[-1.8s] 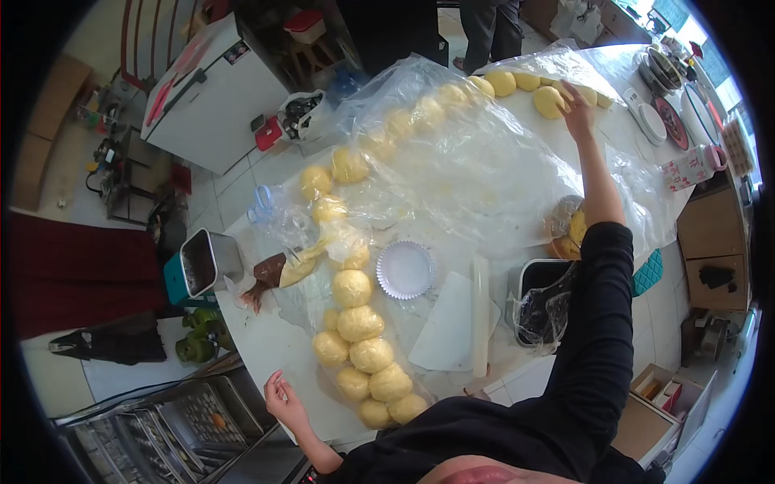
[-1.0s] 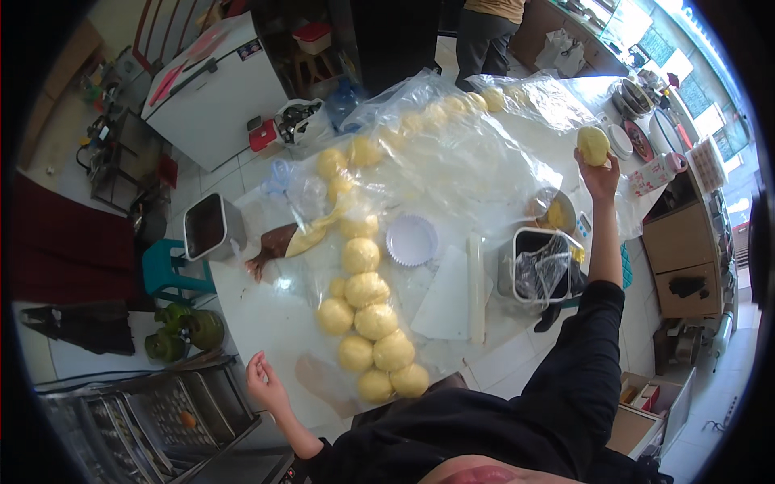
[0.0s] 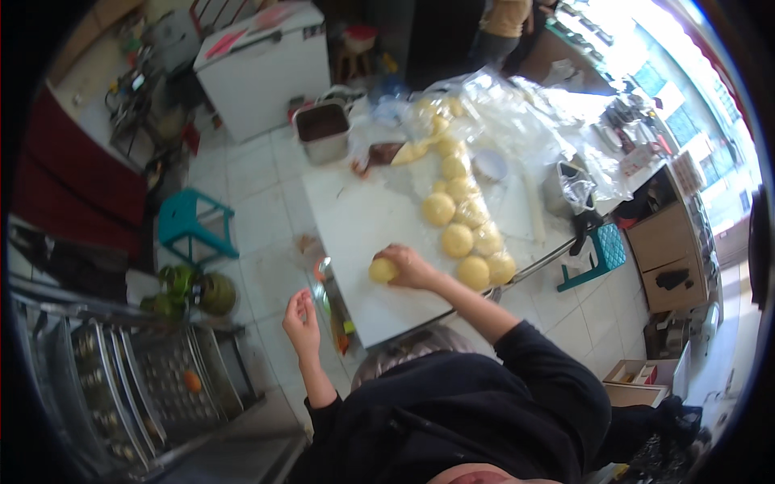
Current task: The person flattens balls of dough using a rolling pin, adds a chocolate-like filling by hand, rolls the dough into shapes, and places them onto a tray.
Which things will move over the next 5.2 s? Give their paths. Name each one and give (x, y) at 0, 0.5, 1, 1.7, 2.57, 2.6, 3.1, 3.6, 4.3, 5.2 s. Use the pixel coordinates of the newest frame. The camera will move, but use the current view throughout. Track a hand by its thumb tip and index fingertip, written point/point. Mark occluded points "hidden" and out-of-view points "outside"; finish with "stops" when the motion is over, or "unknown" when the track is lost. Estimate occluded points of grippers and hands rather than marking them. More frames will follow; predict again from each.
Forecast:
yellow dough piece: (383, 270) (393, 274) (386, 267) (391, 272) (389, 269) (389, 271) (395, 279) (357, 247) stops
white rolling pin: (534, 208) (534, 208) (527, 198) (524, 181) (392, 280) (394, 286) (344, 311) (287, 261) (344, 222) (374, 284)
left hand: (308, 296)/(306, 289) (394, 294)/(384, 250) (387, 281)/(376, 257) (387, 267)/(359, 237) (384, 286)/(362, 265) (385, 294)/(365, 274) (326, 338)/(310, 330) (286, 297)/(272, 294) (313, 209)/(307, 216) (369, 296)/(347, 272)
right hand: (388, 280)/(376, 258) (457, 227)/(486, 190) (520, 219)/(535, 208) (519, 211)/(529, 201) (412, 286)/(409, 257) (414, 287)/(410, 258) (396, 266)/(389, 256) (376, 280)/(361, 257) (354, 189)/(366, 186) (393, 281)/(385, 256)

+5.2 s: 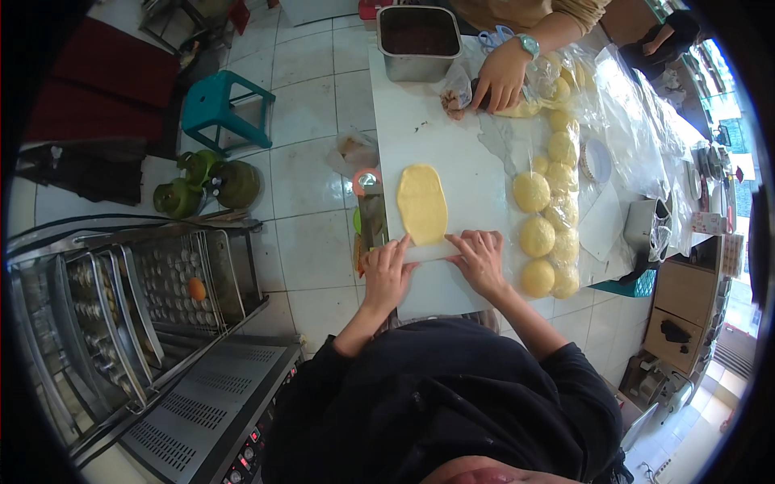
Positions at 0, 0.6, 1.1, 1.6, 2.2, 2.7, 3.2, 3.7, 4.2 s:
yellow dough piece: hidden hidden hidden hidden (666, 133) (666, 133) (664, 150) (646, 220) (431, 284)
white rolling pin: (430, 252) (410, 154) (417, 188) (434, 254) (323, 285) (347, 305) (298, 305) (250, 302) (422, 289)
left hand: (417, 258)/(401, 224) (378, 108)/(366, 111) (396, 153)/(377, 132) (394, 263)/(392, 249) (340, 279)/(346, 265) (363, 291)/(363, 283) (340, 325)/(336, 312) (301, 307)/(294, 304) (394, 296)/(390, 276)
right hand: (450, 250)/(451, 219) (429, 111)/(448, 124) (434, 159)/(446, 147) (477, 264)/(484, 231) (662, 138)/(655, 144) (660, 150)/(662, 136) (666, 143)/(665, 144) (638, 240)/(640, 201) (447, 300)/(450, 267)

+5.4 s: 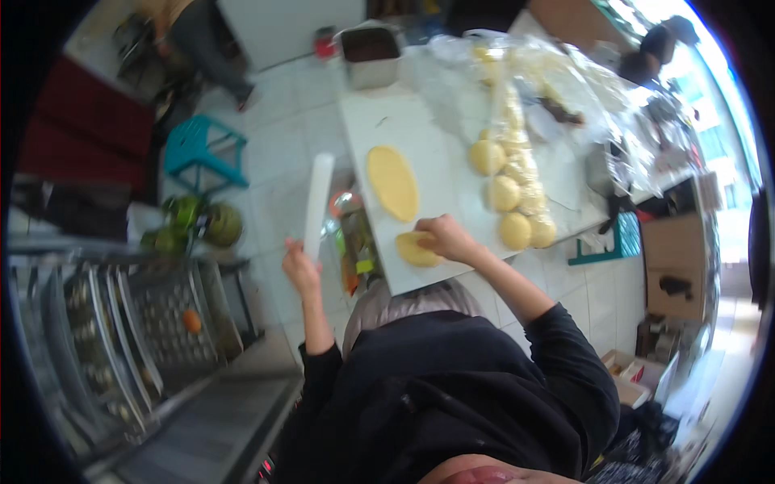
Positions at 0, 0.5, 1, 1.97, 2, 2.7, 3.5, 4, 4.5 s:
yellow dough piece: (418, 249) (422, 251) (418, 245) (418, 249) (418, 250) (430, 256) (431, 180) (428, 200) (431, 186)
white rolling pin: (317, 208) (413, 232) (413, 242) (422, 268) (425, 272) (322, 262) (425, 183) (326, 176) (367, 165)
left hand: (288, 243)/(306, 252) (383, 249)/(365, 245) (398, 252)/(377, 244) (401, 241)/(374, 218) (407, 252)/(381, 228) (321, 284)/(301, 278) (395, 210)/(387, 195) (325, 207)/(309, 200) (355, 197)/(341, 186)
right hand: (418, 242)/(413, 230) (435, 225)/(437, 192) (435, 239)/(434, 225) (432, 238)/(435, 206) (436, 250)/(439, 217) (443, 236)/(435, 229) (451, 185)/(448, 146) (430, 188)/(419, 172) (431, 166)/(424, 159)

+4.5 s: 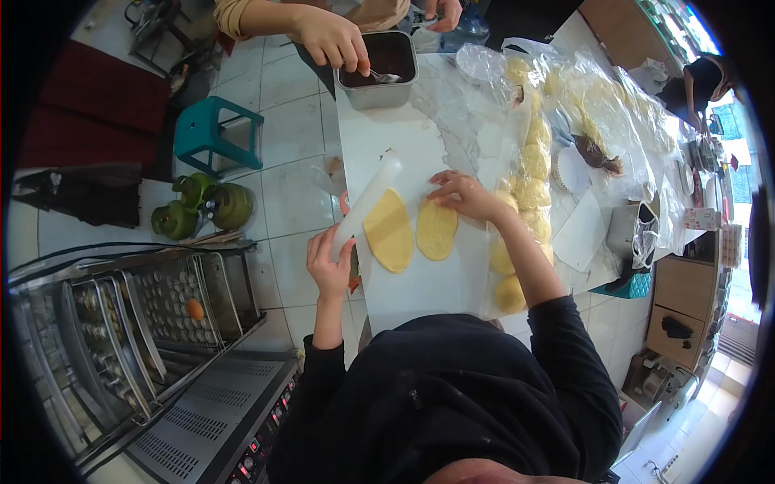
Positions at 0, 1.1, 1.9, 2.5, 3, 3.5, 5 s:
white rolling pin: (364, 207) (415, 184) (428, 263) (403, 195) (420, 180) (437, 140) (437, 140)
left hand: (350, 236)/(336, 224) (406, 183)/(393, 176) (413, 257)/(404, 232) (377, 169)/(359, 143) (424, 200)/(420, 176) (435, 208)/(428, 179) (427, 296)/(425, 278)
right hand: (439, 206)/(433, 196) (427, 161)/(435, 164) (444, 252)/(451, 222) (409, 158)/(425, 129) (434, 184)/(429, 168) (444, 192)/(455, 163) (415, 263)/(413, 230)

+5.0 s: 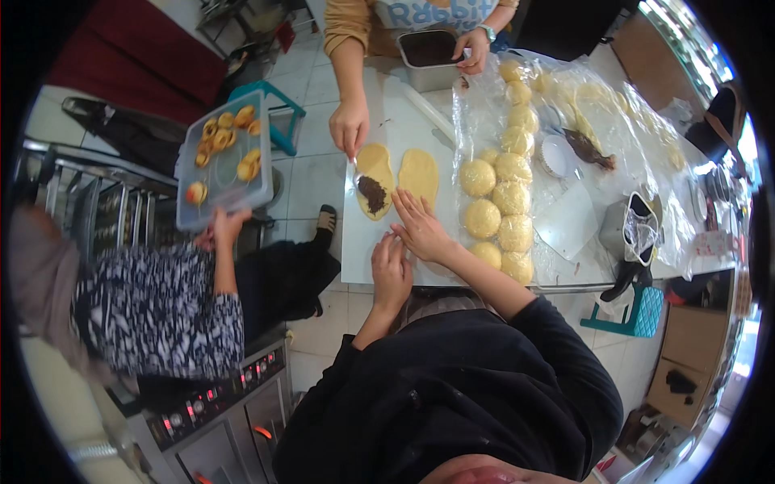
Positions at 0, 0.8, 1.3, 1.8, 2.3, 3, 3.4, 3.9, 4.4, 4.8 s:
left hand: (403, 256)/(403, 236) (334, 235)/(336, 217) (325, 207)/(328, 193) (379, 199)/(370, 195) (394, 203)/(389, 192) (374, 153)/(370, 147) (395, 147)/(395, 141) (392, 216)/(393, 206) (389, 225)/(391, 216) (383, 168)/(371, 160)
right hand: (396, 220)/(399, 190) (370, 187)/(380, 158) (369, 195)/(381, 168) (376, 169)/(365, 168) (400, 167)/(392, 167) (395, 148)/(398, 148) (390, 197)/(403, 176) (382, 246)/(397, 221) (402, 218)/(398, 195) (383, 196)/(389, 191)

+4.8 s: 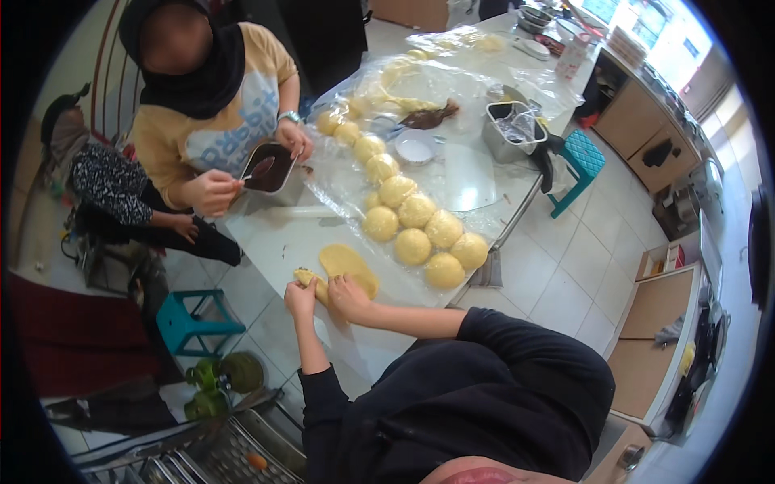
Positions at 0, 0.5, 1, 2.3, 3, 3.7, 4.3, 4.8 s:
yellow dough piece: (317, 288) (326, 290) (317, 303) (334, 321) (327, 322) (322, 328) (329, 321) (334, 316)
left hand: (313, 280)/(300, 282) (317, 271)/(314, 261) (307, 273)/(293, 272) (323, 296)/(323, 293) (327, 290)/(319, 281) (375, 341)/(365, 331) (356, 321)/(343, 315) (346, 289)/(333, 289)
right hand: (334, 299)/(334, 291) (333, 280)/(334, 272) (337, 291)/(336, 285) (331, 295)/(335, 290) (383, 318)/(358, 305) (374, 303)/(360, 277) (346, 273)/(331, 256) (330, 266)/(328, 267)

